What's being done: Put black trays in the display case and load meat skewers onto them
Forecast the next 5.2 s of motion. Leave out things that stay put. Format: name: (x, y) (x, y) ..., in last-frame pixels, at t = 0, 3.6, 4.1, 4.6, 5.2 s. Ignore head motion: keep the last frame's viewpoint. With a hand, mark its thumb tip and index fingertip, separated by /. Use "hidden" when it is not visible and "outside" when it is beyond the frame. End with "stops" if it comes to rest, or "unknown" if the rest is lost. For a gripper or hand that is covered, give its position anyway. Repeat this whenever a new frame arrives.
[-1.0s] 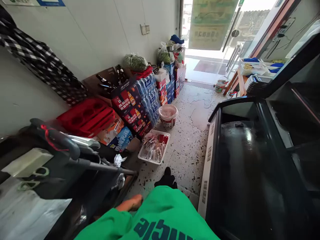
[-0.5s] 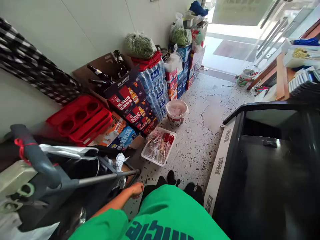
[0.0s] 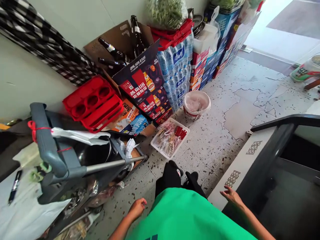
clear plastic bag: (166, 135) (166, 128) (160, 139) (165, 140) (231, 222)
large bunch of red meat skewers: hidden (168, 129) (163, 137) (169, 141) outside
left hand: (140, 208)/(145, 207) (172, 159)/(171, 160) (162, 143)/(166, 143) (169, 148)/(171, 147) (220, 189)/(220, 200)

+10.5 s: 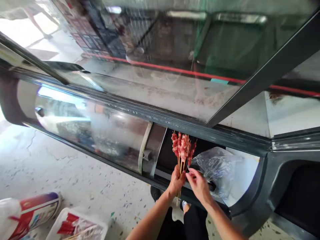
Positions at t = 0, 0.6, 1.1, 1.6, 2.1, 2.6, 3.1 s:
large bunch of red meat skewers: (183, 152) (178, 148) (178, 147) (176, 147) (170, 145) (155, 135) (153, 135)
small bunch of pink meat skewers: hidden hidden hidden (185, 149) (192, 150) (180, 144) (173, 143)
single meat skewer: hidden hidden hidden hidden (197, 148) (184, 143) (189, 145)
left hand: (187, 171)/(183, 170) (181, 168)/(180, 160) (179, 162)/(181, 160) (180, 157)/(181, 160) (172, 162)/(172, 163) (155, 146)/(155, 144) (150, 147)/(150, 146)
right hand: (190, 171)/(190, 168) (176, 163)/(178, 162) (178, 161)/(179, 160) (180, 159)/(180, 160) (188, 157)/(187, 158) (173, 151)/(175, 152) (178, 160)/(181, 155)

